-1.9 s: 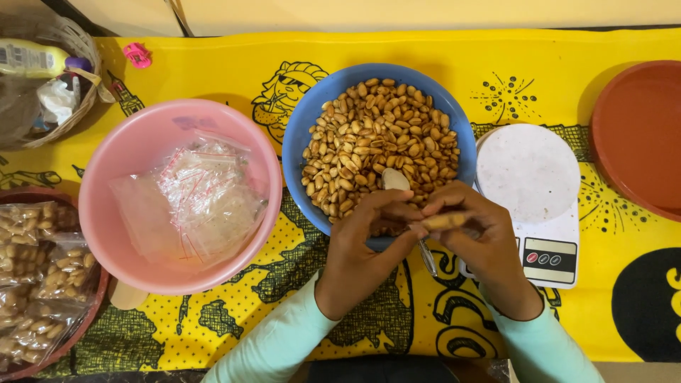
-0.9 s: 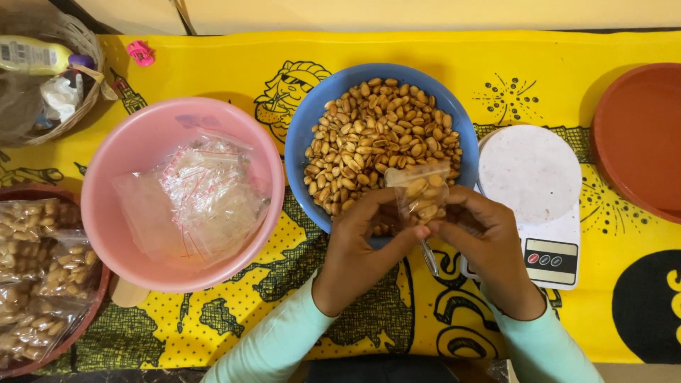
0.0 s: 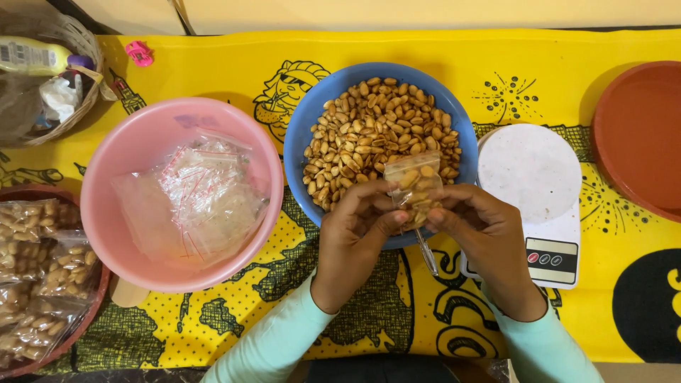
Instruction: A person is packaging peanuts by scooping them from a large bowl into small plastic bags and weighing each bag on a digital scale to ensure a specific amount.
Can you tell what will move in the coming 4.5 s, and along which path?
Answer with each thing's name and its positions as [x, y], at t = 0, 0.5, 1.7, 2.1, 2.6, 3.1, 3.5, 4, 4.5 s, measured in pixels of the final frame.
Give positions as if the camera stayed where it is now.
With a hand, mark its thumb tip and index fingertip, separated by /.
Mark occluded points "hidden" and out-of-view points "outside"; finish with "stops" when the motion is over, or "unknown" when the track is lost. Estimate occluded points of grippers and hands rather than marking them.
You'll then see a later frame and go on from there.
small zip bag of peanuts: [415, 186] [414, 184] [417, 217] [420, 223] [414, 219] [415, 222] [415, 220] [435, 220] outside
left hand: [404, 214]/[394, 183] [409, 212]/[396, 174] [416, 219]/[414, 203] [421, 222]/[420, 215] [410, 217]/[412, 205] [415, 219]/[422, 211] [413, 217]/[418, 208] [417, 220]/[415, 188] [401, 209]/[409, 193]
right hand: [428, 212]/[427, 194] [422, 213]/[427, 187] [415, 227]/[417, 229] [420, 225]/[417, 224] [418, 223]/[415, 218] [426, 220]/[419, 211] [423, 224]/[418, 209] [432, 229]/[436, 204] outside

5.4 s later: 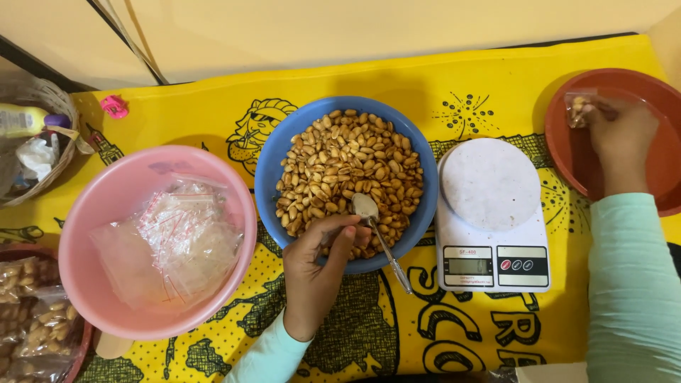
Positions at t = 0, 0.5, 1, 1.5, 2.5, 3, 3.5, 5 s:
small zip bag of peanuts: [581, 109] [582, 109] [567, 127] stops
metal spoon: [383, 243] [383, 243] [383, 243] [383, 243] [379, 240] [399, 242] [407, 232] [497, 182]
small clear zip bag: hidden hidden hidden hidden hidden hidden [201, 243] [321, 246]
left hand: [350, 231]/[359, 218] [341, 233]/[349, 229] outside/[279, 363] unknown
right hand: [587, 107]/[582, 99] [598, 104]/[605, 95] [479, 219]/[476, 216] [398, 280]/[375, 270] [399, 275]/[398, 268] [433, 279]/[425, 263] [429, 253]/[426, 238] [547, 192]/[539, 184]

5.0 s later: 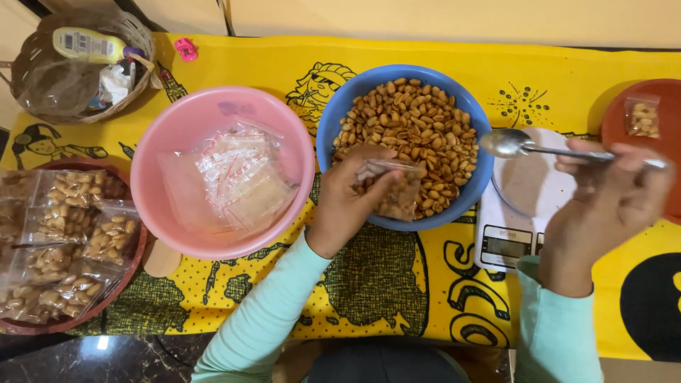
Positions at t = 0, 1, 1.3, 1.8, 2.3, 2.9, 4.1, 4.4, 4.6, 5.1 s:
metal spoon: [569, 153] [495, 193] [480, 193] [474, 187] [486, 176] [461, 173] [508, 171] [473, 171] [476, 170] [491, 167]
small clear zip bag: [394, 186] [399, 206] [405, 203] [416, 200] [419, 189] [396, 180] [391, 187] [396, 184] [398, 183] [403, 186]
left hand: [397, 176]/[393, 154] [418, 199]/[417, 190] [421, 203]/[417, 180] [435, 214]/[426, 170] [429, 199]/[418, 168] [414, 183]/[402, 152] [419, 190]/[403, 157] [417, 189]/[403, 156] [417, 190]/[404, 155] [421, 196]/[408, 162]
right hand: [633, 156]/[619, 154] [544, 194]/[533, 194] [522, 193]/[510, 185] [508, 175]/[497, 168] [532, 165]/[520, 157] [489, 162]/[484, 155] [547, 162]/[542, 158] [500, 159]/[496, 156] [503, 155]/[496, 152] [522, 153]/[516, 153]

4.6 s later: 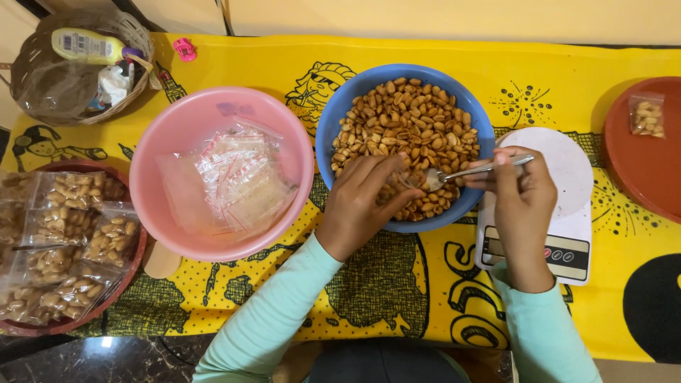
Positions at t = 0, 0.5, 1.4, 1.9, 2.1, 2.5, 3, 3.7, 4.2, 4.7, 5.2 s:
metal spoon: [477, 170] [492, 167] [499, 164] [495, 162] [487, 164] [465, 173] [493, 165] [445, 192] [482, 180] [465, 171] [477, 167]
small clear zip bag: [398, 184] [403, 187] [402, 184] [370, 168] [370, 170] [383, 176] [393, 179] [397, 187] [395, 182] [384, 173] [390, 177]
left hand: [418, 191]/[404, 156] [421, 197]/[408, 163] [423, 198]/[408, 159] [391, 177]/[375, 136] [391, 173]/[376, 137] [412, 182]/[393, 139] [414, 186]/[403, 140] [419, 190]/[417, 148] [418, 191]/[404, 150] [405, 178]/[392, 144] [412, 183]/[398, 146]
right hand: [505, 156]/[497, 153] [524, 154]/[518, 154] [532, 155]/[527, 153] [531, 164]/[531, 157] [520, 165]/[517, 157] [496, 162]/[490, 159] [533, 155]/[526, 149] [457, 193]/[455, 185] [522, 190]/[521, 179] [489, 170]/[488, 160] [508, 158]/[509, 152]

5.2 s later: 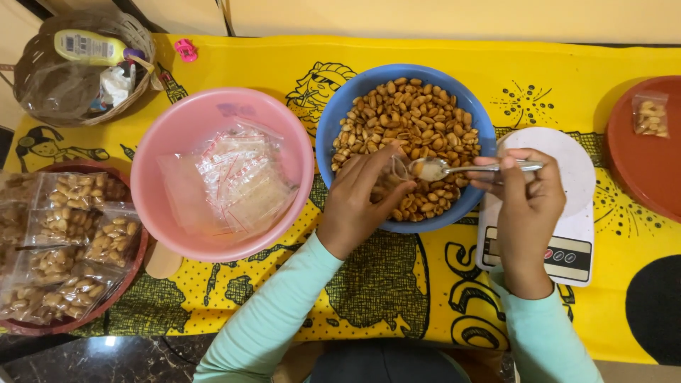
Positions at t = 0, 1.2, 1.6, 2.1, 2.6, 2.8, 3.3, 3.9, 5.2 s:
metal spoon: [477, 168] [446, 187] [494, 172] [454, 177] [483, 166] [493, 173] [443, 190] [455, 184] [452, 133]
small clear zip bag: [389, 178] [393, 183] [370, 170] [369, 170] [380, 174] [388, 176] [391, 182] [397, 188] [402, 154]
left hand: [412, 184]/[397, 147] [417, 188]/[405, 142] [394, 173]/[374, 139] [397, 170]/[370, 133] [407, 177]/[382, 137] [412, 184]/[391, 143] [416, 186]/[401, 141] [417, 197]/[413, 145] [392, 175]/[379, 130]
right hand: [508, 159]/[510, 153] [473, 191]/[475, 177] [530, 169]/[538, 156] [477, 173]/[481, 160] [521, 159]/[525, 146] [534, 174]/[545, 159] [462, 197]/[468, 183] [485, 191]/[482, 177] [486, 114]/[485, 110]

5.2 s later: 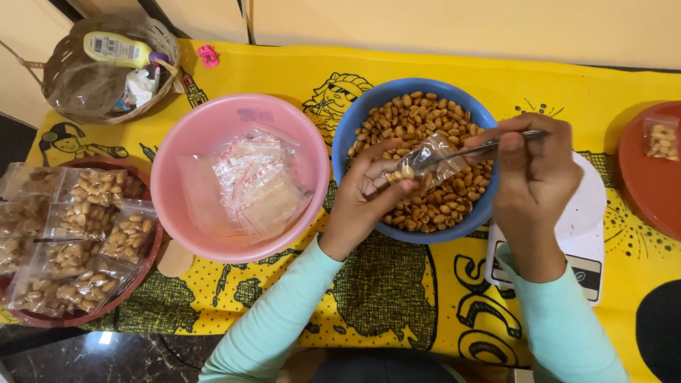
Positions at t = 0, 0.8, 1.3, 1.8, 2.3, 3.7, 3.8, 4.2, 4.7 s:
metal spoon: [475, 148] [475, 145] [477, 151] [485, 150] [485, 157] [487, 132] [464, 142] [449, 152] [526, 130]
small clear zip bag: [421, 166] [421, 167] [419, 169] [419, 173] [418, 174] [381, 180] [378, 179] [370, 174] [414, 192]
left hand: [411, 186]/[400, 142] [405, 180]/[397, 142] [404, 182]/[397, 144] [407, 184]/[400, 147] [407, 185]/[400, 149] [362, 155]/[395, 163] [352, 152]/[396, 153] [339, 139]/[392, 142] [407, 154]/[441, 165]
right hand: [510, 132]/[508, 127] [508, 128]/[508, 125] [509, 134]/[510, 130] [526, 138]/[527, 130] [524, 141]/[522, 132] [526, 104]/[523, 104] [487, 115]/[485, 117] [472, 122]/[460, 124] [563, 94]/[557, 98]

